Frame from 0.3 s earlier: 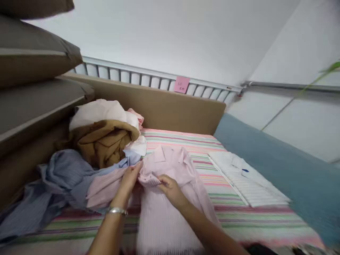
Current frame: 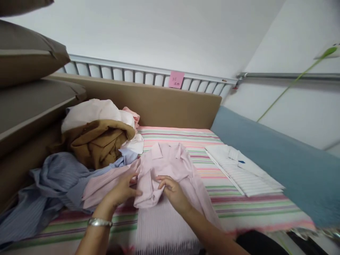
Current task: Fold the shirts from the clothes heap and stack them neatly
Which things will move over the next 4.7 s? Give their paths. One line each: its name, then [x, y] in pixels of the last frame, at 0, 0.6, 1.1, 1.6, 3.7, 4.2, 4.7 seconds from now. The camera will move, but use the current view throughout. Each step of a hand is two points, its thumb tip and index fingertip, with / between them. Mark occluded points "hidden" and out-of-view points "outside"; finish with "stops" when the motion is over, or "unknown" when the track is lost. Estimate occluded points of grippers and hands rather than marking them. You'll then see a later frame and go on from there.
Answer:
pale pink striped shirt: [170, 190] [172, 192] [170, 187] [174, 187] [178, 190] [178, 192] [180, 197]
left hand: [141, 192]/[139, 174] [138, 200]/[145, 186] [120, 179]/[123, 176] [122, 203]/[118, 197] [127, 205]/[119, 209] [211, 250]/[213, 252] outside
right hand: [164, 188]/[160, 190] [163, 193]/[161, 192] [197, 179]/[191, 173] [185, 161]/[184, 155] [192, 176]/[188, 169] [193, 176]/[188, 169] [205, 181]/[199, 174]

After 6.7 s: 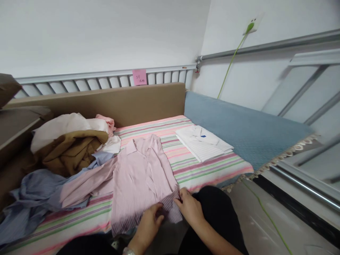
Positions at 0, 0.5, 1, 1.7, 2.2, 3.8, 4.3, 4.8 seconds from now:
pale pink striped shirt: [143, 177] [143, 173] [144, 170] [146, 168] [147, 159] [141, 160] [145, 160] [152, 153]
left hand: [162, 217]/[163, 204] [151, 192]/[153, 190] [127, 146]/[124, 146] [131, 140]/[129, 143] [130, 130]/[128, 131] [116, 191]/[114, 197] [170, 197]/[172, 184] [148, 160]/[147, 160]
right hand: [177, 198]/[180, 196] [172, 181]/[173, 176] [155, 139]/[157, 141] [153, 134]/[154, 134] [150, 126]/[152, 125] unknown

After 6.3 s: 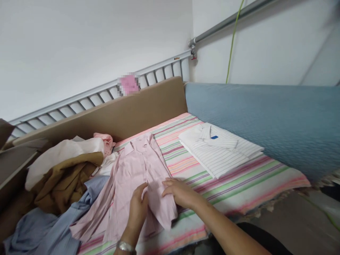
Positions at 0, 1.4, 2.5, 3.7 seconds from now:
pale pink striped shirt: [138, 181] [148, 173] [136, 186] [109, 191]
left hand: [146, 191]/[147, 184] [152, 137]/[150, 134] [92, 237]/[92, 221] [111, 226]/[115, 216]
right hand: [172, 196]/[162, 197] [160, 204]/[160, 204] [161, 211]/[156, 198] [84, 153]/[84, 152]

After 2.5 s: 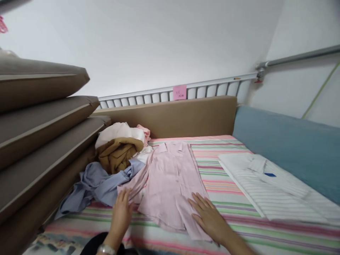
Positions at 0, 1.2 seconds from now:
pale pink striped shirt: [171, 181] [153, 172]
left hand: [132, 200]/[133, 188] [144, 201]/[146, 195]
right hand: [193, 214]/[187, 200] [142, 136]/[142, 135]

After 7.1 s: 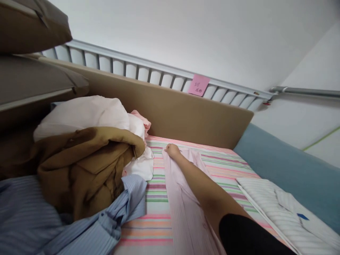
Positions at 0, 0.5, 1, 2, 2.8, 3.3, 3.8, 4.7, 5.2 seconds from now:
pale pink striped shirt: [189, 202] [191, 211] [210, 233] [224, 247] [218, 243] [229, 250] [224, 252] [206, 229] [197, 218]
right hand: [165, 152]/[165, 151] [163, 155]/[163, 149] [212, 184]/[207, 178] outside/[273, 224] outside [334, 250]/[281, 225] outside [210, 212]/[207, 217] [181, 172]/[179, 166]

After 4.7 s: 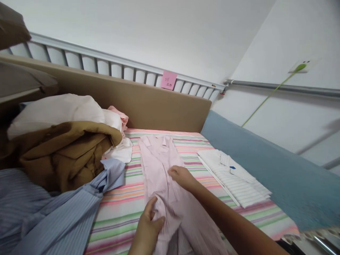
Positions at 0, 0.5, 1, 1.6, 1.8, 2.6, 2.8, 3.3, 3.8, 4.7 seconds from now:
pale pink striped shirt: [169, 186] [165, 182] [163, 182] [174, 191] [174, 192] [187, 193] [187, 193] [189, 190] [190, 188] [183, 191]
left hand: [165, 216]/[155, 198] [163, 227]/[165, 208] [160, 234]/[160, 213] [148, 246]/[137, 224] outside [150, 232]/[140, 215] [141, 249]/[129, 233] [162, 228]/[167, 216] [179, 243]/[173, 215] [180, 251]/[177, 223]
right hand: [170, 173]/[169, 177] [154, 153]/[154, 150] [137, 150]/[140, 144] outside outside [206, 227]/[195, 227] [216, 245]/[207, 240] outside/[211, 224] [220, 245]/[210, 225] [221, 232]/[207, 219]

